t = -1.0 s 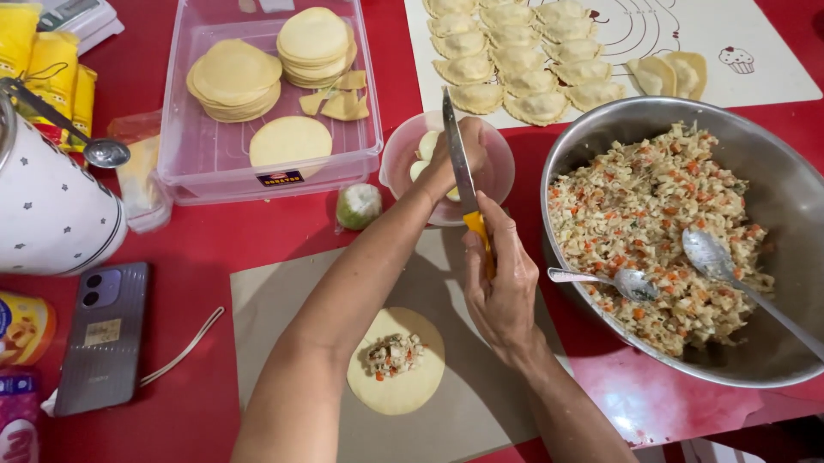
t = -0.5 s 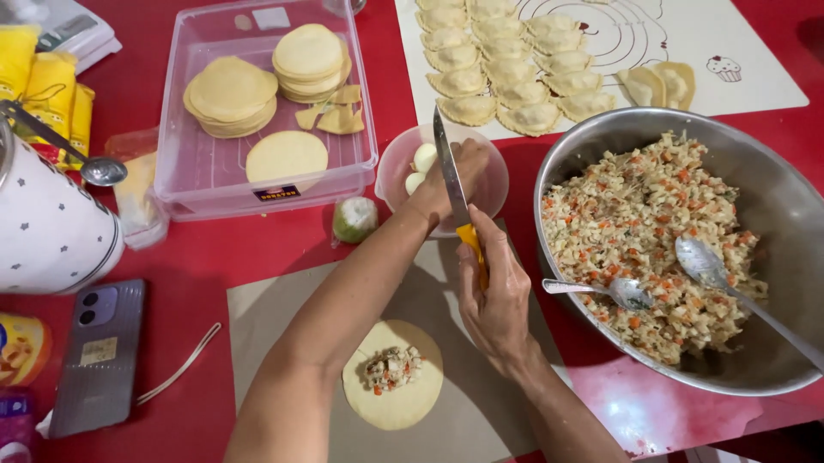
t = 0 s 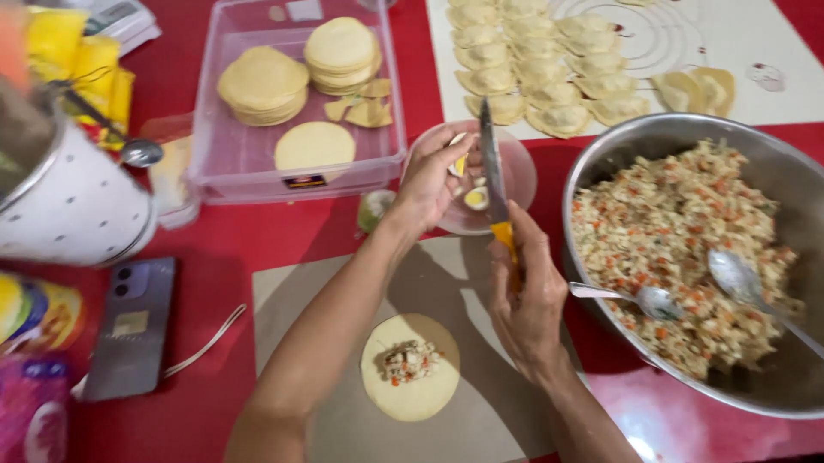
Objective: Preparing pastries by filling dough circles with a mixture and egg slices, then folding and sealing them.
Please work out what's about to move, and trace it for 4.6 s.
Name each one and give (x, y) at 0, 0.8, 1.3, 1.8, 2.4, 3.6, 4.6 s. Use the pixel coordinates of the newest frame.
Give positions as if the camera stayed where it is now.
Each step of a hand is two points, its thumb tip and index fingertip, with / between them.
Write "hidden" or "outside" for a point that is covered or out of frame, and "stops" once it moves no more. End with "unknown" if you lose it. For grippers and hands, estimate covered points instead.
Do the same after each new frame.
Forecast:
knife with yellow handle: (497, 206) (453, 318) (406, 328) (429, 365) (427, 409) (433, 414) (435, 413)
boiled egg piece: (457, 154) (344, 330) (365, 377) (352, 387) (362, 385) (365, 388) (367, 393)
left hand: (474, 142)/(483, 128) (333, 305)/(354, 296) (343, 363)/(375, 338) (337, 388)/(360, 342) (358, 390)/(366, 352) (362, 392)/(369, 352) (363, 395)/(372, 354)
right hand: (501, 245)/(510, 205) (466, 360)/(466, 319) (385, 397)/(404, 372) (450, 416)/(447, 386) (473, 431)/(439, 419) (478, 432)/(445, 421) (476, 428)/(437, 418)

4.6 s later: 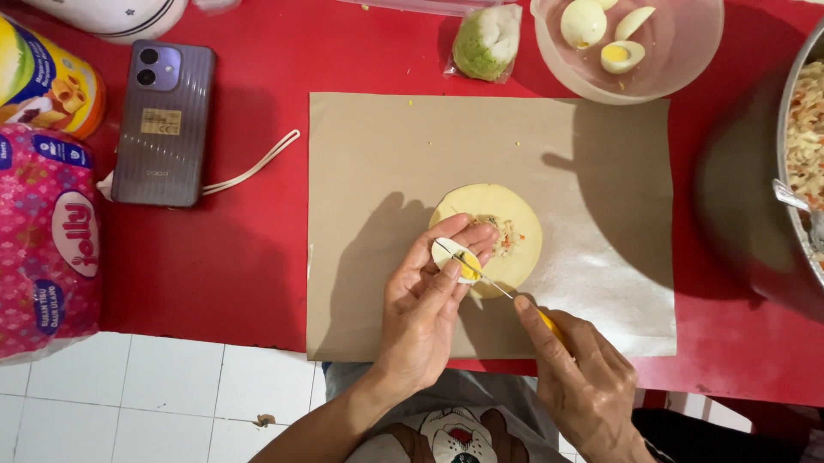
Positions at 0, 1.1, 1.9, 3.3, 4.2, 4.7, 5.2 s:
knife with yellow handle: (515, 298) (521, 298) (543, 274) (535, 270) outside outside outside
boiled egg piece: (456, 261) (440, 274) (448, 272) (438, 262) (523, 131) (557, 60) (590, 13)
left hand: (455, 262)/(465, 219) (450, 271)/(457, 235) (466, 271)/(462, 232) (455, 263)/(457, 234) (521, 89)/(564, 79) outside/(588, 4) outside
right hand: (556, 323)/(525, 304) (549, 327)/(532, 293) (573, 296)/(548, 264) (580, 282)/(540, 258) (665, 25)/(692, 18) (632, 12)/outside (588, 23)/outside

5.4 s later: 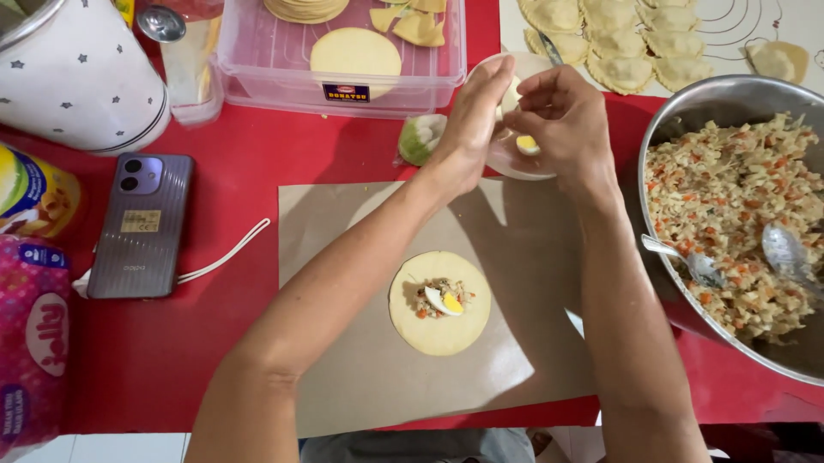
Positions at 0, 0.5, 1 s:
boiled egg piece: (495, 124) (497, 140) (498, 157)
left hand: (510, 60)/(520, 62) (478, 160)/(488, 142) (428, 239)/(431, 236)
right hand: (508, 116)/(519, 94) (497, 149)/(503, 146) (455, 248)/(453, 242)

